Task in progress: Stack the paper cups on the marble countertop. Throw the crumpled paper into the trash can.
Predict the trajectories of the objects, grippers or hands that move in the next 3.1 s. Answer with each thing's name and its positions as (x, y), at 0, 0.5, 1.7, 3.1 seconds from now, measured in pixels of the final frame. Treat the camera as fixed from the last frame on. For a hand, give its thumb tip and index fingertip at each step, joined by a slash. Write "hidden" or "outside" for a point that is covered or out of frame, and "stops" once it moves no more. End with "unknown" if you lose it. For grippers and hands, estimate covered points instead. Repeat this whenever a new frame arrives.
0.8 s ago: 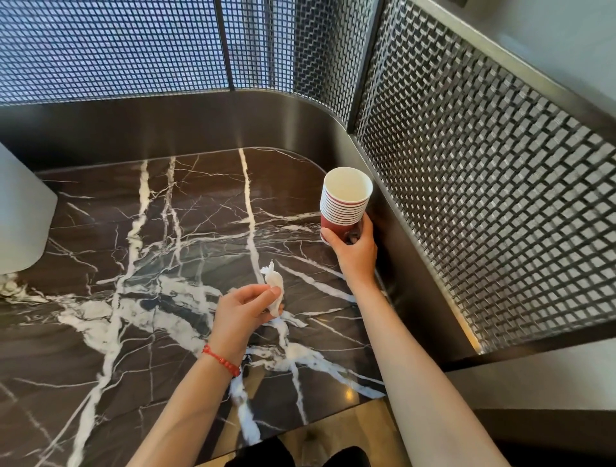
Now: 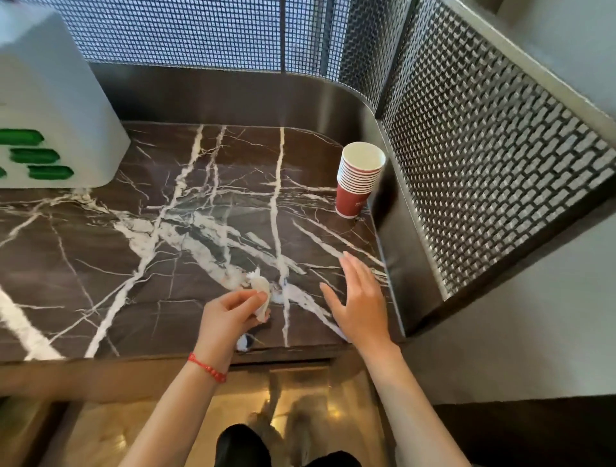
crumpled white paper: (260, 292) (210, 406) (254, 394) hidden
brown trash can flap: hidden (270, 393) (274, 356) (273, 355)
left hand: (264, 293)/(267, 296) (217, 408)/(219, 413) (258, 393)/(261, 398) (267, 382)/(269, 378)
right hand: (322, 285)/(340, 256) (295, 414)/(317, 372) (291, 394)/(301, 363) (292, 395)/(299, 362)

